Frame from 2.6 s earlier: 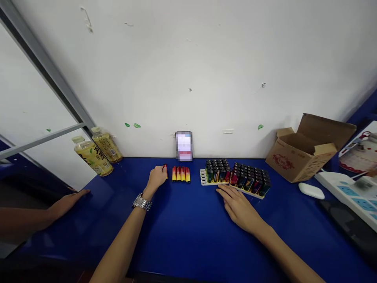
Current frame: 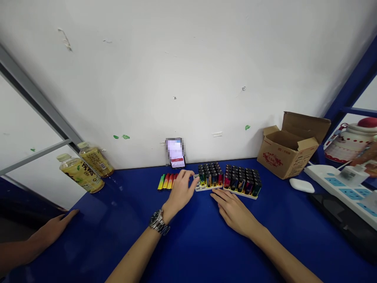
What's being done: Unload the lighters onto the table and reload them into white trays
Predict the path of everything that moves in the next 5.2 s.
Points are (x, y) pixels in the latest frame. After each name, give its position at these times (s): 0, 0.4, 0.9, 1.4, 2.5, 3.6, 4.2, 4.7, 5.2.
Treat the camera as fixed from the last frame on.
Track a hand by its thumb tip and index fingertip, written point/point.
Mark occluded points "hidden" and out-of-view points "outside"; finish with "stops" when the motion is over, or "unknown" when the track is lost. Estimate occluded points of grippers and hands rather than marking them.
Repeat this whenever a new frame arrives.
green and yellow lighter: hidden (202, 179) (160, 200) (157, 198) (158, 194) stops
green and yellow lighter: hidden hidden hidden hidden (199, 169) (161, 188) (164, 193) stops
green and yellow lighter: hidden hidden hidden hidden hidden hidden (201, 177) (170, 197) (169, 193)
left hand: (196, 177)/(195, 176) (201, 174)/(199, 177) (162, 193)/(161, 198) (158, 191)/(156, 199) (199, 166)/(198, 167) (167, 188)/(162, 178) (201, 171)/(201, 173) (170, 189)/(172, 189) (172, 192)/(169, 179)

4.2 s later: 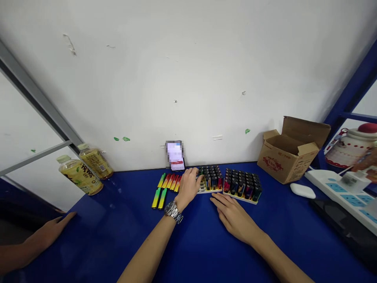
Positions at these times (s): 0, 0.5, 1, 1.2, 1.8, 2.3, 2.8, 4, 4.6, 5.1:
green and yellow lighter: (200, 181) (169, 200) (168, 196) (170, 193) (167, 197) stops
green and yellow lighter: hidden (201, 173) (201, 173) (201, 173) (200, 172) (175, 203) (172, 195) hidden hidden (172, 198)
white and yellow lighter: hidden hidden hidden hidden hidden hidden hidden (183, 194) (179, 197) (176, 199)
left hand: (201, 175)/(201, 176) (170, 193)/(171, 193) (171, 195)/(168, 182) (172, 193)/(168, 183) (199, 170)/(201, 168) (177, 194)/(176, 200) (180, 199)/(181, 186) (184, 195)/(184, 201) (184, 194)/(184, 199) (203, 186)/(203, 191)
right hand: (219, 209)/(208, 199) (220, 210)/(208, 200) (219, 210)/(208, 200) (219, 210)/(209, 199) (219, 209)/(209, 199) (220, 210)/(208, 200) (219, 209)/(208, 200) (219, 209)/(208, 200) (219, 209)/(209, 199) (227, 202)/(218, 197)

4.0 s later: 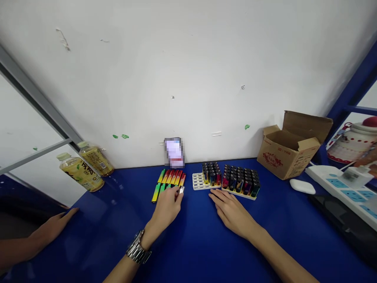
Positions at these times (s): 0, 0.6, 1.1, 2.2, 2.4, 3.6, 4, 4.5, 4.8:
white lighter tray: (207, 182) (207, 182) (208, 179) (222, 176) stops
white and yellow lighter: (181, 190) (177, 193) (174, 195) stops
white and yellow lighter: hidden hidden hidden (212, 160) (195, 183) (182, 178) stops
pair of white and yellow lighters: hidden hidden hidden hidden hidden (219, 163) (214, 163) (199, 185) (199, 185)
white and yellow lighter: hidden hidden hidden hidden hidden hidden hidden (222, 168) (212, 173)
left hand: (183, 191)/(182, 197) (182, 190)/(183, 195) (201, 183)/(202, 188) (213, 161)/(212, 166) (196, 171)/(193, 177) (224, 166)/(224, 157) (215, 159)/(216, 157) (203, 180)/(199, 182) (201, 178)/(198, 182)
right hand: (217, 205)/(206, 196) (217, 205)/(207, 195) (225, 198)/(216, 193) (231, 195)/(227, 195) (228, 196)/(224, 196) (227, 198)/(223, 196) (227, 198)/(222, 197) (227, 165)/(223, 163) (213, 172)/(215, 172)

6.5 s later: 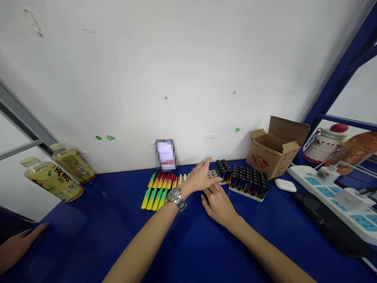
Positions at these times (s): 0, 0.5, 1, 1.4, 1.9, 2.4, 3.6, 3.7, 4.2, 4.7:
bunch of blue and yellow lighters: (220, 169) (220, 168) (217, 165) (211, 165) (197, 166) (177, 207) (177, 205) (172, 205) (176, 207) (178, 208)
left hand: (221, 178)/(212, 157) (227, 178)/(221, 162) (221, 164)/(221, 158) (211, 160)/(208, 155) (196, 160)/(193, 156) (179, 194)/(179, 187) (168, 233)/(171, 221) (167, 227)/(168, 221) (176, 214)/(173, 204) (188, 215)/(188, 189)
right hand: (203, 195)/(199, 188) (203, 196)/(200, 188) (203, 196)/(199, 187) (203, 197)/(198, 188) (208, 187)/(209, 174) (209, 184)/(209, 181) (188, 205)/(189, 202) (180, 207)/(178, 197) (194, 204)/(190, 197) (194, 199)/(192, 195)

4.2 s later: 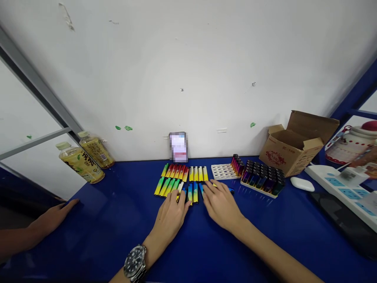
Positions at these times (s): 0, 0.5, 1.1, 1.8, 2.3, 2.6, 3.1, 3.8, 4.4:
white lighter tray: (225, 171) (225, 171) (225, 171) (225, 171) (225, 171) (225, 170) (225, 170) (222, 161) (222, 162)
bunch of pink and gold lighters: (237, 165) (237, 165) (237, 165) (237, 167) (236, 168) (236, 169) (233, 160) (236, 185) (188, 224)
left hand: (188, 201)/(185, 192) (200, 203)/(200, 179) (175, 184)/(174, 172) (178, 182)/(175, 172) (221, 188)/(219, 179) (235, 182)/(226, 171) (237, 185)/(226, 177) (223, 167)/(223, 160) (179, 214)/(181, 221)
right hand: (206, 194)/(201, 187) (206, 189)/(203, 185) (185, 203)/(191, 176) (226, 155)/(232, 151) (235, 157)/(231, 161) (233, 157)/(231, 159) (230, 151)/(229, 152) (232, 168)/(235, 173) (176, 203)/(184, 207)

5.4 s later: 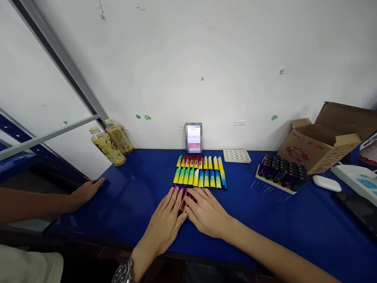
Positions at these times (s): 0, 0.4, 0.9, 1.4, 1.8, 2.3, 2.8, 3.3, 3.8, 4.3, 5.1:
white lighter tray: (279, 180) (279, 180) (279, 180) (279, 180) (276, 178) (262, 191) (257, 192) (257, 190) (258, 186) (263, 182) (263, 182)
bunch of pink and gold lighters: (263, 166) (263, 166) (263, 166) (263, 166) (265, 165) (249, 179) (244, 177) (243, 172) (236, 167) (208, 200) (207, 199)
left hand: (184, 212)/(185, 190) (180, 212)/(184, 191) (184, 212)/(187, 189) (183, 207)/(188, 191) (186, 205)/(192, 187) (245, 200)/(234, 167) (259, 197)/(250, 175) (260, 177)/(249, 169) (245, 159)/(240, 158) (215, 184)/(212, 184) (220, 193)/(212, 190)
right hand: (186, 204)/(183, 197) (188, 212)/(185, 199) (192, 210)/(182, 201) (196, 208)/(191, 194) (266, 171)/(278, 155) (257, 188)/(255, 167) (252, 190)/(249, 168) (252, 188)/(249, 166) (252, 184)/(251, 163) (223, 199)/(218, 184) (222, 205)/(217, 193)

